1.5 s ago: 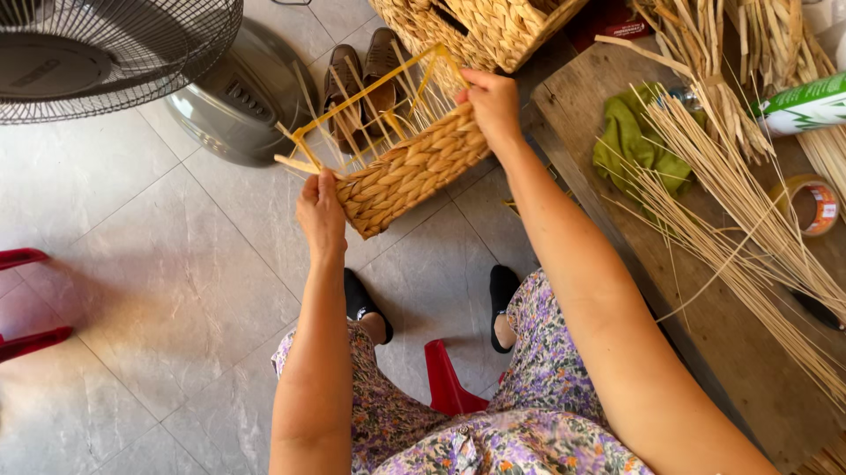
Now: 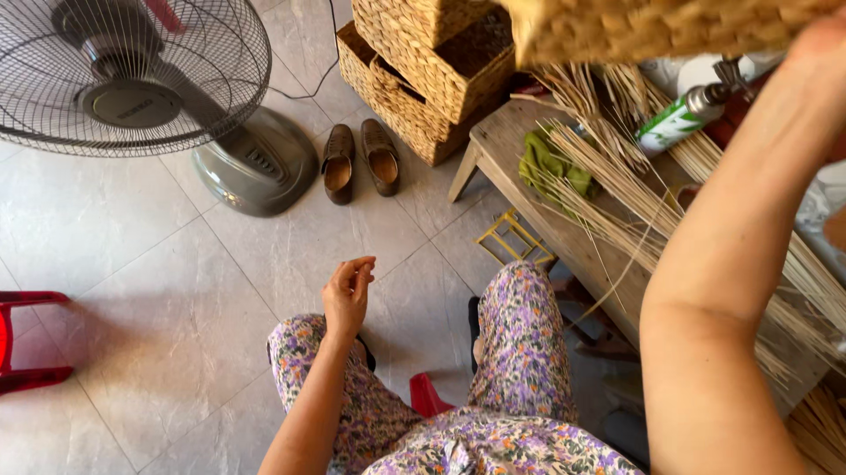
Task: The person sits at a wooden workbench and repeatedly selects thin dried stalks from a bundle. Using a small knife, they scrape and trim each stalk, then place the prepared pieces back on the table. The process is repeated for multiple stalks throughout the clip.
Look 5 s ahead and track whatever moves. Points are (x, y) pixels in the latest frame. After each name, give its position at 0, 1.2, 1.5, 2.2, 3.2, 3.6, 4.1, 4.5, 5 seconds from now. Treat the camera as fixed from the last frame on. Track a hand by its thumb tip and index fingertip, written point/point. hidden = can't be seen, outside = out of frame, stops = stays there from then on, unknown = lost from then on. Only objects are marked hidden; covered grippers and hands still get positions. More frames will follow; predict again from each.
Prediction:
knife with black and red handle: (737, 281) (737, 281) (737, 281) (737, 281) (737, 281) (737, 281) (743, 278) (756, 302) (786, 362)
left hand: (368, 265)/(372, 259) (383, 253)/(387, 245) (404, 243)/(414, 231) (409, 246)/(409, 239) (420, 249)/(420, 243) (425, 250)/(424, 244) (426, 251)/(426, 245) (437, 253)/(438, 247) (448, 256)/(450, 251)

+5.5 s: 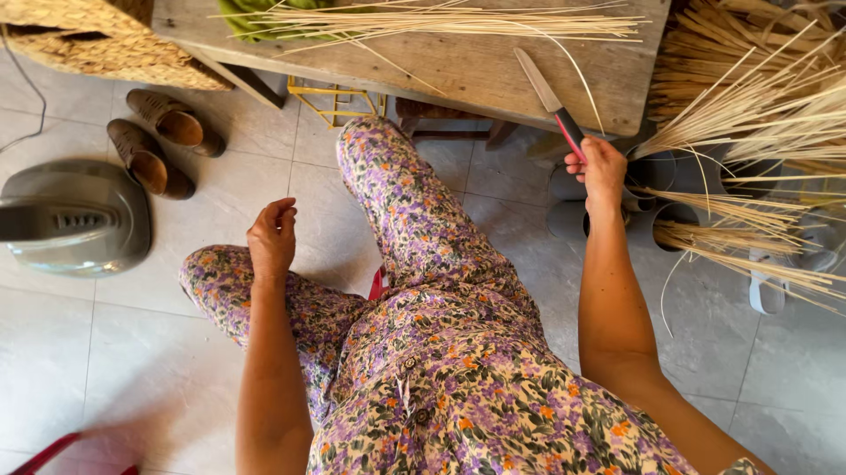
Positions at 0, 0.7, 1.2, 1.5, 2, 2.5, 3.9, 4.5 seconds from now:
knife with black and red handle: (556, 108) (484, 300) (326, 230) (346, 99) (376, 9) outside outside outside
green cloth: (271, 16) (271, 16) (271, 16) (271, 16) (271, 16) (254, 30) outside outside
left hand: (290, 211)/(291, 203) (288, 252)/(288, 242) (302, 246)/(302, 236) (301, 221)/(303, 212) (194, 35)/(188, 36) (205, 13)/(177, 17) outside outside
right hand: (587, 140)/(577, 144) (505, 191)/(492, 168) (425, 114)/(421, 102) (381, 96)/(382, 90) (405, 53)/(408, 46) (407, 51)/(409, 46) (411, 41)/(414, 36) (415, 48)/(418, 44)

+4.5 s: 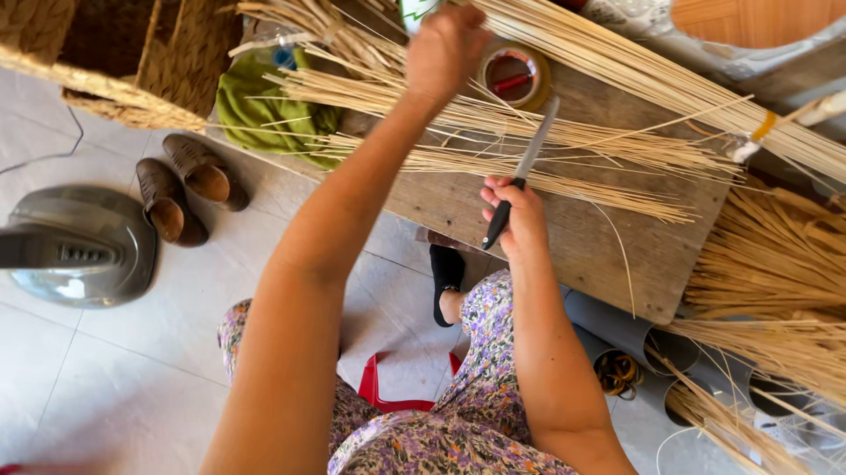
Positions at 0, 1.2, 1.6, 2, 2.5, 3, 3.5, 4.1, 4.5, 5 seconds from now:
knife with black and red handle: (520, 178) (529, 174) (543, 165) (546, 174) (551, 174) (565, 158) (573, 153) (587, 208) (581, 227) (588, 222)
thick bundle of thin pale stalks: (496, 123) (496, 123) (496, 123) (496, 123) (494, 112) (489, 95) (514, 126) (510, 143) stops
slim bundle of thin pale stalks: (502, 169) (502, 169) (502, 169) (502, 169) (502, 169) (502, 169) (508, 140) (504, 155) stops
right hand: (500, 189)/(503, 186) (507, 184)/(511, 180) (519, 174)/(523, 170) (524, 178)/(528, 174) (526, 177)/(531, 175) (538, 163)/(545, 157) (546, 154)/(553, 150) (600, 208)/(578, 188) (582, 228)/(564, 230) (592, 220)/(579, 210)

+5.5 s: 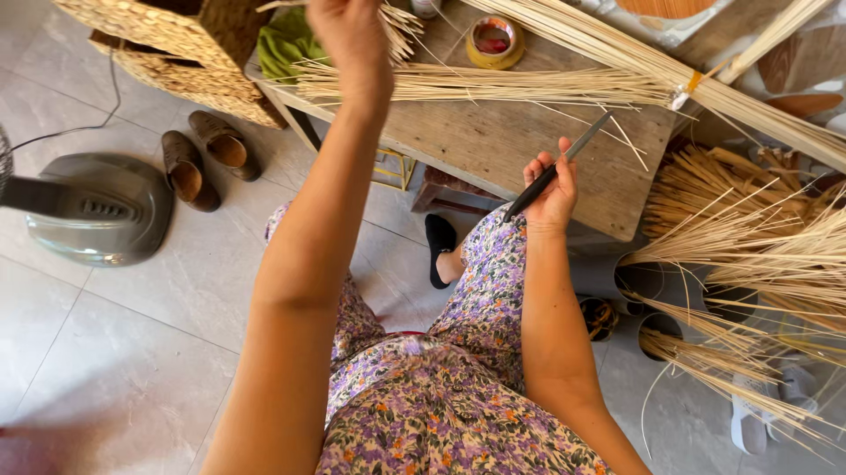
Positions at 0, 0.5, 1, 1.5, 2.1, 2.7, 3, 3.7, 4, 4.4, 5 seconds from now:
knife with black and red handle: (562, 161) (444, 264) (390, 317) (371, 342) (433, 308) (496, 277) (530, 277) (453, 303) (520, 280) (393, 355) (508, 289)
single thin pale stalk: (454, 145) (364, 202) (406, 276) (387, 301) (412, 305) (360, 333) (328, 296) (391, 311) (335, 297) (408, 298) (358, 298)
right hand: (564, 157)/(564, 142) (445, 269)/(433, 237) (380, 316)/(370, 284) (367, 346)/(357, 324) (425, 309)/(422, 298) (490, 276)/(489, 256) (516, 277)/(511, 260) (447, 302)/(441, 277) (513, 269)/(515, 243) (388, 351)/(379, 306) (503, 275)/(507, 243)

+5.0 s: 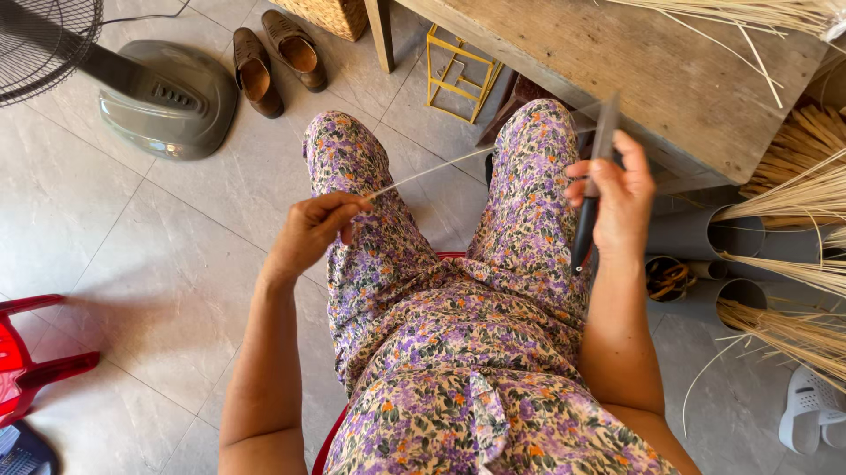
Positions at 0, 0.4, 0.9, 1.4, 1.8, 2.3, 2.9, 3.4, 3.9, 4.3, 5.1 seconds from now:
knife with black and red handle: (596, 178) (481, 227) (519, 204) (500, 221) (566, 181) (479, 224) (574, 179) (498, 196) (492, 199) (559, 182) (509, 194)
single thin pale stalk: (443, 165) (520, 152) (517, 166) (534, 161) (549, 159) (495, 164) (482, 181) (503, 166) (497, 164) (519, 168) (557, 146)
left hand: (356, 205)/(368, 205) (425, 206)/(436, 204) (420, 213)/(429, 216) (432, 205)/(443, 206) (401, 208)/(409, 210) (440, 204)/(448, 203) (412, 218)/(420, 215) (412, 215)/(422, 212) (428, 208)/(434, 207) (414, 216)/(419, 214) (431, 206)/(439, 208)
right hand: (596, 160)/(605, 131) (480, 214)/(474, 168) (517, 188)/(514, 163) (495, 201)/(489, 165) (569, 168)/(563, 145) (478, 212)/(468, 178) (567, 162)/(564, 137) (488, 190)/(483, 167) (489, 192)/(486, 170) (562, 163)/(561, 144) (507, 185)/(504, 164)

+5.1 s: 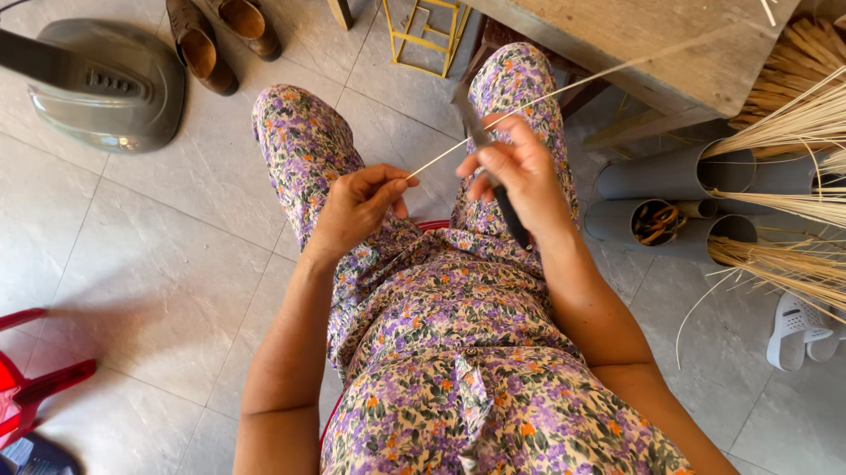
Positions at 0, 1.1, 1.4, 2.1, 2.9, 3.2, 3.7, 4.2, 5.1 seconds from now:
knife with black and red handle: (488, 161) (461, 172) (486, 155) (507, 146) (512, 146) (484, 158) (507, 150) (477, 158) (468, 163)
single thin pale stalk: (535, 102) (546, 106) (551, 87) (552, 86) (544, 93) (530, 93) (538, 93) (490, 107) (479, 114)
left hand: (405, 182)/(415, 183) (404, 173)/(412, 176) (402, 177)/(406, 179) (404, 181)/(403, 176) (389, 183)/(391, 172) (385, 189)/(388, 174) (301, 212)/(284, 177) (390, 186)/(400, 185) (381, 192)/(390, 187)
right hand: (485, 151)/(480, 128) (457, 160)/(448, 139) (482, 141)/(473, 128) (502, 127)/(494, 118) (507, 133)/(498, 115) (478, 146)/(470, 129) (502, 132)/(493, 121) (472, 143)/(464, 126) (460, 150)/(452, 135)

